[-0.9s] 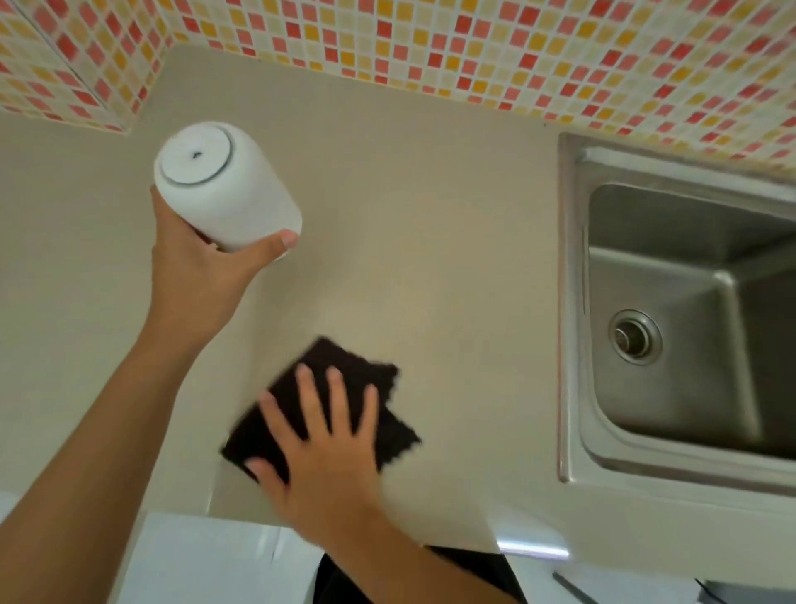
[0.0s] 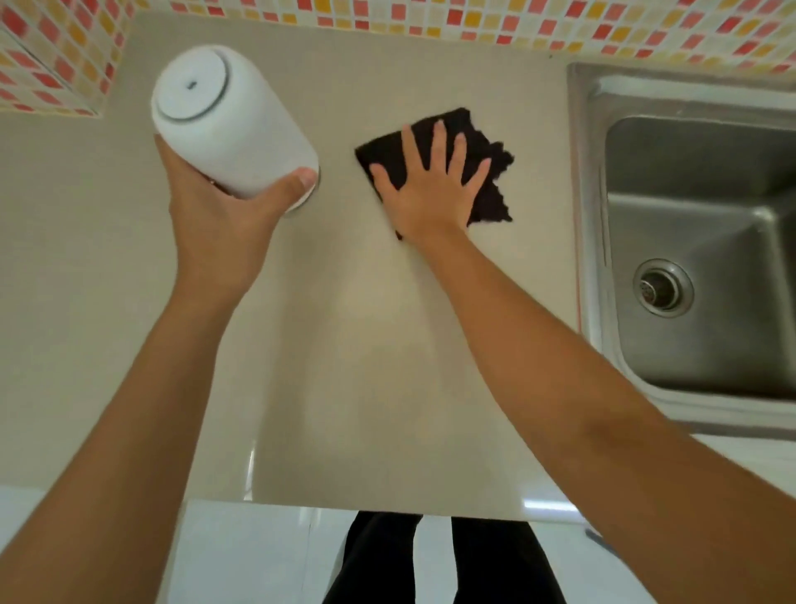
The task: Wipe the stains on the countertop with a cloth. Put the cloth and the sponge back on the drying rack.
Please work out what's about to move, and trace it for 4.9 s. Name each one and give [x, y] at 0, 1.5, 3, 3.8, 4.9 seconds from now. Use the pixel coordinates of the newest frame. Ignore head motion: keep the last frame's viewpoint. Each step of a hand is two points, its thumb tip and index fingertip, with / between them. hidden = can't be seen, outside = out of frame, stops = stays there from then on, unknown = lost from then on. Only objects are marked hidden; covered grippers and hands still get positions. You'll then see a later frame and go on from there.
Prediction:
white cylindrical humidifier: [234, 127] [415, 208] stops
black cloth: [435, 168] [565, 337] outside outside outside
left hand: [306, 167]/[202, 107] [446, 341]/[434, 319] unknown
right hand: [379, 170]/[411, 136] [538, 312]/[556, 292] unknown

